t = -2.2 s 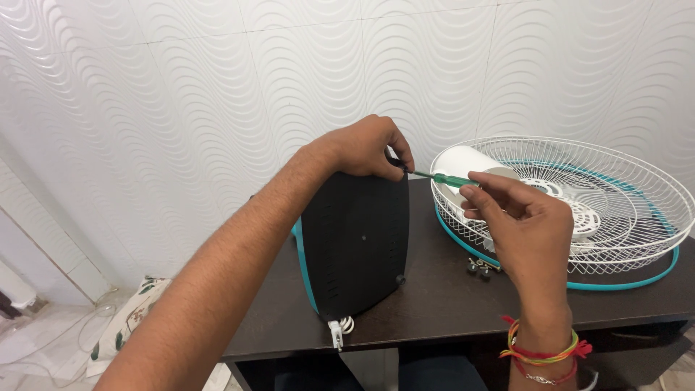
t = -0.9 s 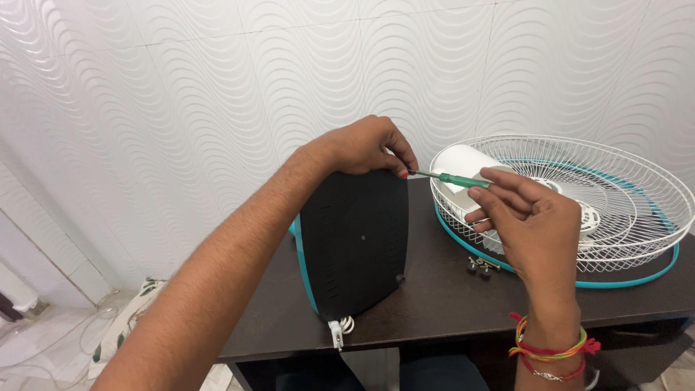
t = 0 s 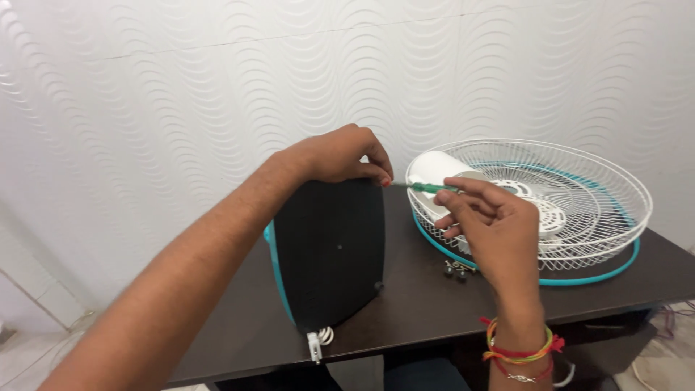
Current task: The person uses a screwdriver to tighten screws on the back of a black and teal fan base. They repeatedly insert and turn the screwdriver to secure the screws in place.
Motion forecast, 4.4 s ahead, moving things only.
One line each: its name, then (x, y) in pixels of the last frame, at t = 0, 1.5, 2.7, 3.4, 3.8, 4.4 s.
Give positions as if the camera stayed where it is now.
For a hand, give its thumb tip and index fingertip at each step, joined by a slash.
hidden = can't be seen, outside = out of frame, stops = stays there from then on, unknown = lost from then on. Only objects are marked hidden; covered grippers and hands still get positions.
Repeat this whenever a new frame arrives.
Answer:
green-handled screwdriver: (424, 188) (524, 196) (541, 200) (527, 207) (476, 249) (386, 261)
black and teal fan base: (331, 248) (338, 229) (338, 229) (338, 229) (334, 247) (295, 253)
black rubber foot with screw: (386, 180) hidden hidden (461, 277) stops
left hand: (387, 181)/(391, 181) (441, 297)/(444, 289) (449, 274)/(454, 274) (414, 208)/(409, 198) (339, 201)/(303, 180) (257, 208)/(235, 210)
right hand: (445, 196)/(446, 180) (558, 190)/(560, 178) (577, 194)/(583, 179) (560, 186)/(563, 176) (471, 203)/(455, 203) (360, 263)/(366, 270)

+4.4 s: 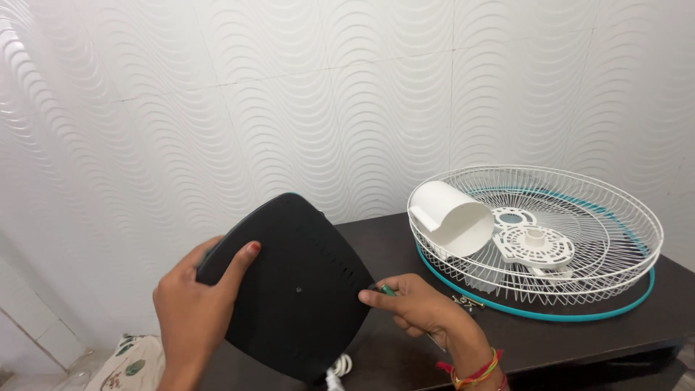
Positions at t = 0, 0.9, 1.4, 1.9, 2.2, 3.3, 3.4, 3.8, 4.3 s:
green-handled screwdriver: (389, 292) (396, 266) (422, 236) (408, 243) (405, 241) (395, 247) (396, 247) (395, 249) (386, 250)
black and teal fan base: (293, 289) (307, 306) (312, 302) (313, 303) (308, 299) (311, 297) stops
left hand: (255, 245)/(234, 246) (246, 323)/(244, 316) (270, 263)/(238, 235) (365, 269)/(376, 246) (363, 258)/(367, 240) (364, 259)/(372, 241) (364, 258)/(372, 241) (367, 257)/(375, 241) (371, 253)/(374, 243)
right hand: (362, 296)/(369, 301) (360, 269)/(367, 245) (408, 239)/(402, 227) (411, 248)/(416, 225) (403, 251)/(412, 234) (392, 256)/(398, 243) (394, 255)/(399, 242) (391, 257)/(396, 245) (382, 260)/(382, 250)

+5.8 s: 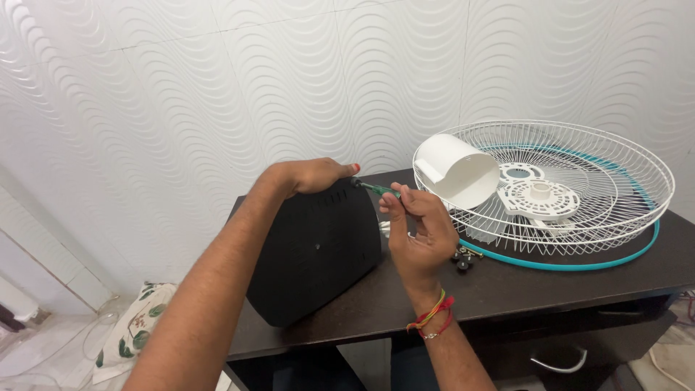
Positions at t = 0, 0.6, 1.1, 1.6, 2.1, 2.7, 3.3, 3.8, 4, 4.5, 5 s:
right hand: (391, 198)/(399, 189) (401, 194)/(404, 176) (401, 192)/(414, 181) (384, 200)/(395, 188) (394, 196)/(407, 181) (394, 197)/(406, 184) (387, 197)/(396, 184) (394, 194)/(406, 185) (395, 194)/(405, 186) (392, 192)/(398, 173) (395, 195)/(403, 188)

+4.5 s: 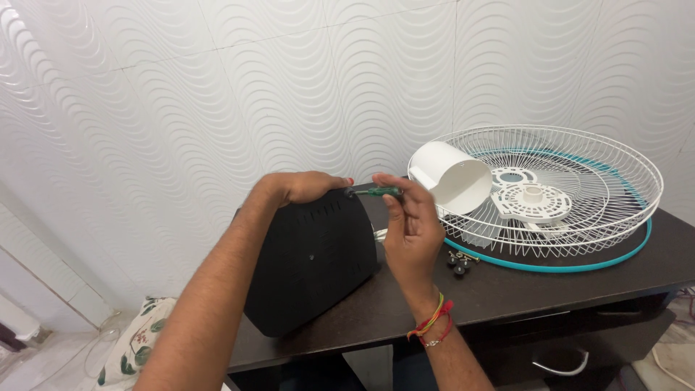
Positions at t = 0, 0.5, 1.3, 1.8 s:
right hand: (386, 197)/(391, 179) (389, 200)/(397, 193) (378, 202)/(386, 181) (390, 194)/(398, 175)

